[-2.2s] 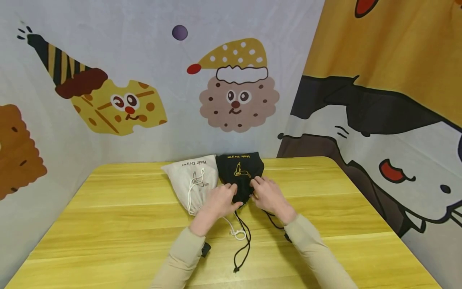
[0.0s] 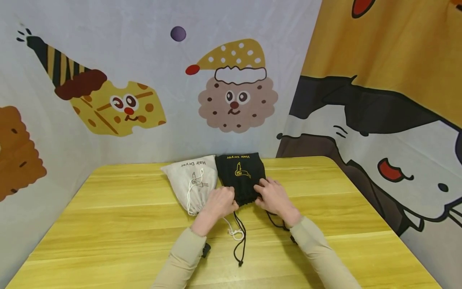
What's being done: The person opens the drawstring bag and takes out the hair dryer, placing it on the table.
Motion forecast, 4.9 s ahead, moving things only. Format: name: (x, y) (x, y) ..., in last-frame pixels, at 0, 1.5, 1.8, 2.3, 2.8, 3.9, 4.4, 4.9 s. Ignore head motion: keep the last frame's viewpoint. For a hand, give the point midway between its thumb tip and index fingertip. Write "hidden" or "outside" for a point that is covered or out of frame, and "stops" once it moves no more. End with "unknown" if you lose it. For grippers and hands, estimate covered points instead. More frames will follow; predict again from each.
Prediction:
right hand: (259, 196) (263, 195) (270, 193) (269, 195) (273, 195) (277, 194) (280, 192) (266, 202)

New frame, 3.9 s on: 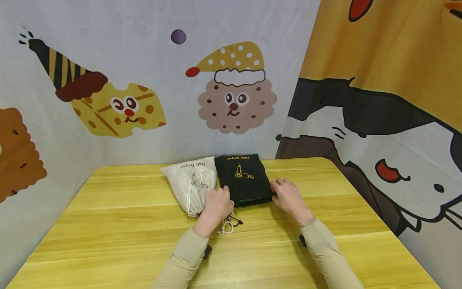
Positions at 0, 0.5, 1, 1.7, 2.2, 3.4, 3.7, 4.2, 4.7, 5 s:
pink hair dryer: hidden hidden hidden hidden hidden (239, 196) (241, 196) (246, 197) (250, 200) (254, 200)
right hand: (276, 195) (279, 193) (266, 203) (240, 201) (236, 197) (238, 197) (241, 197) (248, 199) (253, 201) (258, 201)

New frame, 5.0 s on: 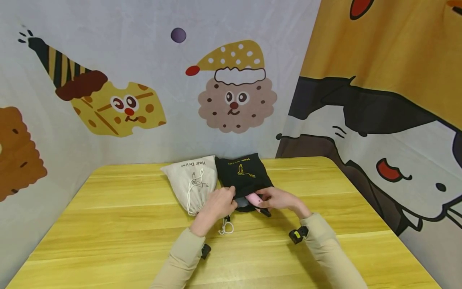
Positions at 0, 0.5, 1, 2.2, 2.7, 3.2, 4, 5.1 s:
black drawstring bag: (245, 178) (248, 180) (252, 183) (254, 185) (256, 186) stops
pink hair dryer: (254, 199) (265, 200) (276, 196) hidden (282, 191) (285, 191) (287, 191) hidden
left hand: (233, 201) (244, 207) (236, 194) (223, 190) (223, 191) (223, 193) (236, 190) (243, 197)
right hand: (258, 200) (267, 201) (277, 197) (283, 188) (286, 192) stops

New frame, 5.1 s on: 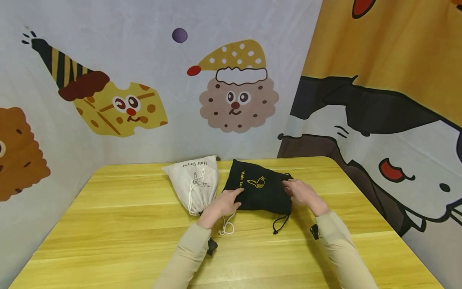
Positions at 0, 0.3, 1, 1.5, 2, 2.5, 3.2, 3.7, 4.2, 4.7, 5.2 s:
right hand: (290, 193) (292, 194) (293, 195) (296, 197) (297, 197) (298, 196) (299, 196) (299, 196) stops

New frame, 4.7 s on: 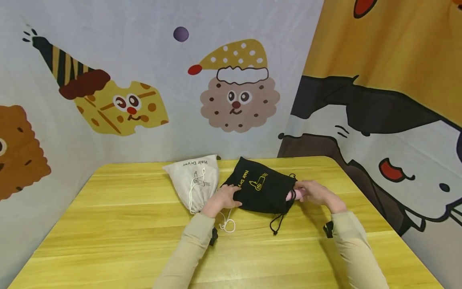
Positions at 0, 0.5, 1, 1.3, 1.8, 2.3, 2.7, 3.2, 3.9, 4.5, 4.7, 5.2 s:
pink hair dryer: (294, 195) (294, 196) (291, 197) (290, 197) (287, 199) (285, 199) (283, 199) (282, 200) (282, 200) (285, 204) (287, 206) (295, 204)
left hand: (243, 196) (242, 196) (241, 196) (242, 196) (250, 200) (253, 204) (251, 202) (250, 201) stops
right hand: (300, 197) (301, 198) (300, 199) (299, 199) (296, 201) (296, 200) (295, 200) (296, 199) (298, 199) (306, 201) (309, 203) (320, 204)

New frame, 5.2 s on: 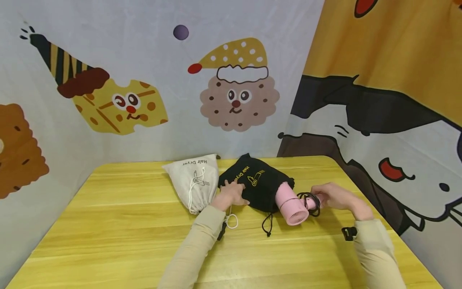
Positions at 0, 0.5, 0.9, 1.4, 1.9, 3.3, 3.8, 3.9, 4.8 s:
black drawstring bag: (258, 184) (257, 182) (258, 182) (258, 183) (259, 185) (268, 193) stops
pink hair dryer: (295, 203) (309, 201) (317, 197) (319, 186) (311, 174) stops
right hand: (320, 203) (338, 203) (349, 204) (348, 198) (334, 192) (317, 190) (279, 189) (267, 194) (258, 201)

